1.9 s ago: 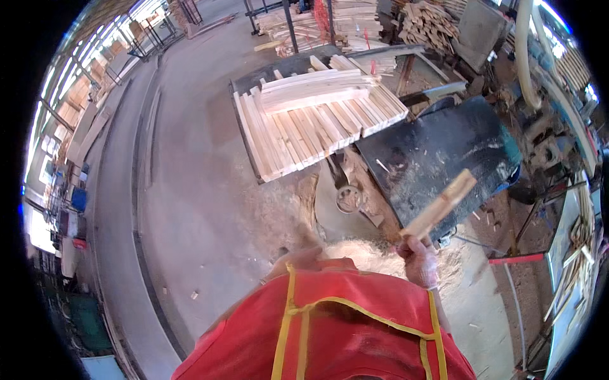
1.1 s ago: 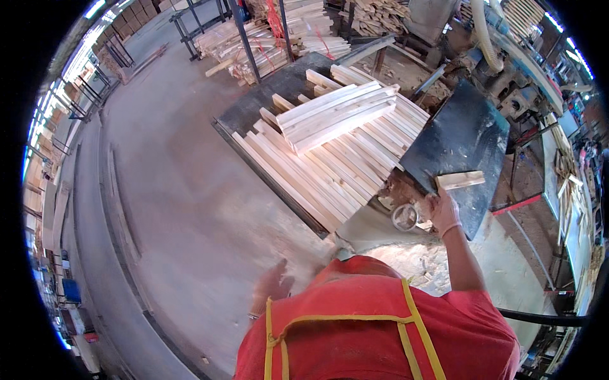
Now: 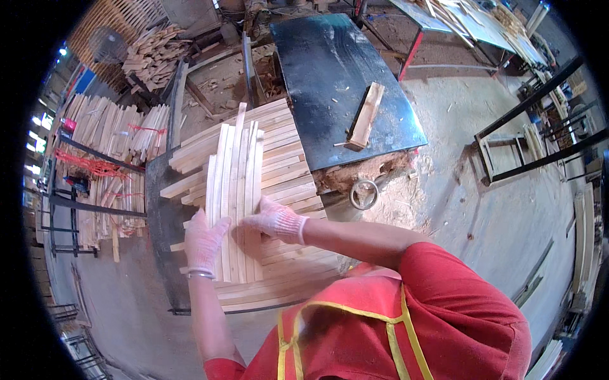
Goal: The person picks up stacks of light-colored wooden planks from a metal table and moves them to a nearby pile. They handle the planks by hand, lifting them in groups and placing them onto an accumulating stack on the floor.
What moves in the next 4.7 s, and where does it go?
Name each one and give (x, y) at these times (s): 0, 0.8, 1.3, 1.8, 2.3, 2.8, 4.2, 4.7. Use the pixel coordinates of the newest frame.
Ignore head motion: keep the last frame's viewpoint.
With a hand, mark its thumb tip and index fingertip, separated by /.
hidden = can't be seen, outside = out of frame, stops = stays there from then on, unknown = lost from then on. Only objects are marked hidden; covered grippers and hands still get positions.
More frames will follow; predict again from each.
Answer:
small bundle of pale planks: (234, 197) (386, 118) (374, 116) stops
batch of pale uneven planks: (281, 266) (281, 266) (281, 266) (281, 266) (281, 266) (265, 256) (276, 247) (276, 249)
wide batch of pale uneven planks: (274, 152) (274, 152) (274, 152) (274, 152) (274, 152) (274, 152) (220, 166) (223, 168)
left hand: (226, 218)/(210, 212) (381, 136)/(355, 124) (348, 218)/(323, 200) (261, 343)/(230, 337) (223, 317)/(188, 302) (201, 255)/(193, 232) (206, 141)/(203, 131) (219, 134)/(216, 117)
right hand: (238, 220)/(251, 210) (392, 132)/(393, 126) (416, 147)/(411, 134) (312, 315)/(304, 304) (287, 287)/(289, 290) (293, 290)/(292, 295) (280, 279)/(300, 281) (278, 273)/(299, 273)

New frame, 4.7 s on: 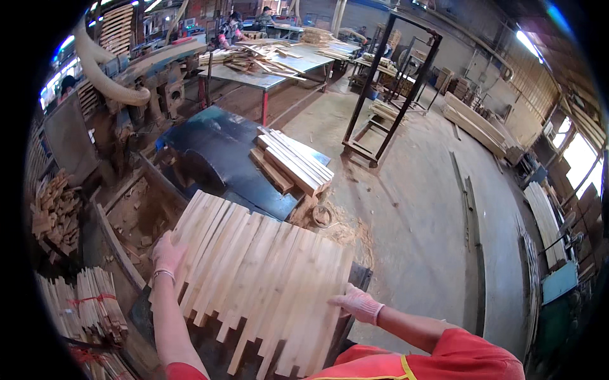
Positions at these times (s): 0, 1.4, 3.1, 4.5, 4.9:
batch of pale uneven planks: (300, 299) (248, 274) (261, 275) (257, 258) (257, 258)
wide batch of pale uneven planks: (219, 258) (198, 335) (198, 335) (194, 333) (214, 350)
long tan plank: (338, 304) (271, 256) (274, 241) (276, 226) (276, 226)
left hand: (181, 245)/(167, 233) (299, 342)/(279, 347) (246, 317)/(232, 310) (170, 345)/(172, 357) (194, 375)/(188, 371)
right hand: (325, 301)/(334, 294) (263, 245)/(256, 241) (301, 247)/(281, 236) (202, 298)/(207, 275) (220, 317)/(230, 306)

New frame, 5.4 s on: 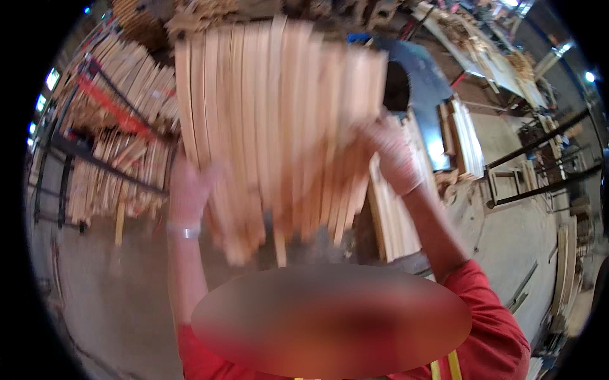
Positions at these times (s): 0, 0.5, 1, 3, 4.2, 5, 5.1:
batch of pale uneven planks: (398, 211) (398, 211) (398, 211) (398, 211) (392, 184) (393, 193) (392, 191)
wide batch of pale uneven planks: (278, 133) (304, 197) (299, 220) (327, 200) (310, 208) (322, 198) (323, 193)
single plank with reddish stain: hidden (219, 223) (240, 228) (293, 204) (288, 190) (336, 173) (336, 170)
long tan plank: (428, 170) (428, 170) (428, 170) (428, 170) (409, 180) (396, 183) (396, 183)
black metal sliding saw table: (319, 223) (319, 223) (319, 223) (319, 223) (319, 223) (337, 207) (338, 205)
left hand: (220, 163)/(203, 146) (247, 201)/(242, 185) (238, 225)/(239, 225) (308, 268)/(304, 256) (277, 229)/(262, 227) (341, 211)/(321, 194) (341, 211)/(321, 194)
right hand: (359, 124)/(357, 111) (377, 196)/(375, 171) (362, 228)/(361, 209) (362, 256)/(346, 230) (408, 193)/(412, 171) (490, 158)/(487, 156) (487, 157)/(484, 156)

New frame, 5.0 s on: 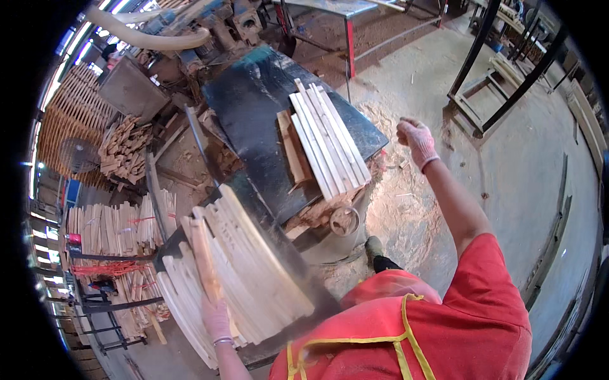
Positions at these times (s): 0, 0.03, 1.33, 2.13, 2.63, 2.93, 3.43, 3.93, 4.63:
wide batch of pale uneven planks: (193, 304) (193, 301) (196, 285) stops
single plank with reddish stain: (208, 271) (209, 267) (214, 271) (216, 262) (200, 184) (217, 173) (224, 170) (231, 168) (227, 164)
long tan plank: (266, 249) (266, 249) (266, 249) (281, 233) (309, 219) (304, 208) (297, 210) (298, 210) (293, 195)
black metal sliding saw table: (245, 280) (246, 277) (234, 269) stops
left hand: (222, 300)/(206, 292) (222, 299)/(206, 291) (228, 298)/(211, 296) (223, 286)/(218, 280) (186, 209)/(181, 197) (200, 191)/(201, 180) (206, 183)/(208, 173) (212, 184)/(213, 173) (211, 180)/(213, 170)
right hand: (399, 122)/(399, 119) (398, 120)/(397, 119) (368, 84)/(366, 80) (296, 256)/(294, 248) (322, 253)/(320, 233) (317, 241)/(320, 225) (309, 240)/(315, 226) (308, 239)/(315, 223) (299, 220)/(306, 203)

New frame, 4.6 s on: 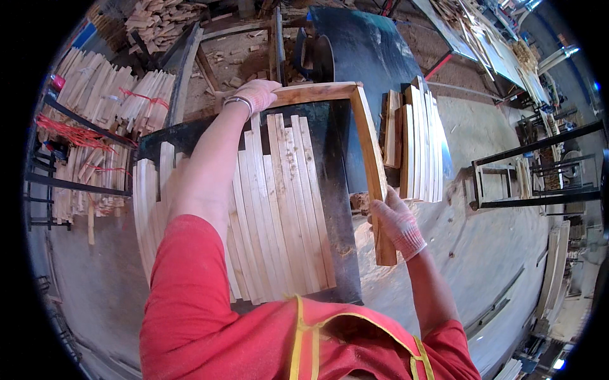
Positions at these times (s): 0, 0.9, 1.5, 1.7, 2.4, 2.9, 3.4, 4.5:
single plank with reddish stain: (303, 93) (266, 150) (231, 217) (338, 207) (334, 177) (419, 200) (443, 160) hidden
long tan plank: (375, 174) (371, 175) (321, 178) (321, 178) (321, 164) (414, 170) (434, 149) hidden
left hand: (274, 97)/(279, 88) (242, 45)/(233, 40) (245, 224)/(240, 218) (329, 264)/(312, 240) (260, 302)/(244, 281) (305, 293)/(293, 269) (333, 285)/(321, 263) (277, 278)/(247, 264)
right hand: (372, 201)/(375, 187) (371, 216)/(374, 197) (322, 205)/(325, 176) (334, 214)/(329, 197) (322, 185)/(332, 183) (427, 200)/(413, 183) (441, 158)/(439, 151) (426, 165)/(421, 151)

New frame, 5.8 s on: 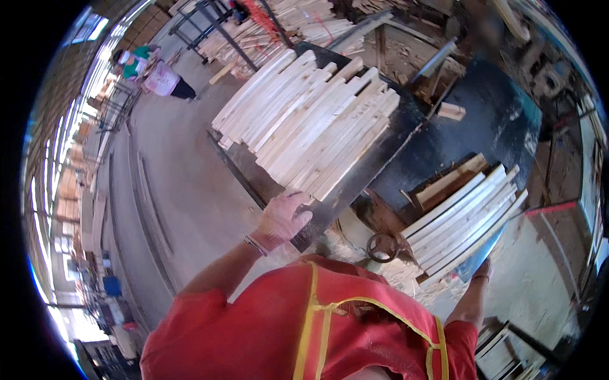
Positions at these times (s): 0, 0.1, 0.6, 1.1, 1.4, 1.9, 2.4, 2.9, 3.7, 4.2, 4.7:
batch of pale uneven planks: (333, 133) (333, 133) (333, 133) (343, 144) (355, 148) (373, 89) (352, 143) (336, 138) stops
left hand: (309, 216)/(308, 198) (303, 209)/(301, 191) (261, 178)/(251, 166) (281, 190)/(281, 168) (324, 135)/(320, 126) (334, 84)/(325, 67) (303, 124)/(312, 112) (258, 106)/(265, 95) (247, 87)/(252, 83) (261, 87)/(262, 89) (253, 74)/(257, 69)
right hand: (484, 250)/(480, 249) (486, 250)/(481, 248) (520, 256)/(517, 255) (366, 175)/(391, 163) (384, 155)/(399, 160) (389, 110)/(411, 102) (385, 183)/(401, 158) (347, 165)/(360, 144) (282, 129)/(305, 125) (285, 117)/(312, 127) (280, 95)/(307, 99)

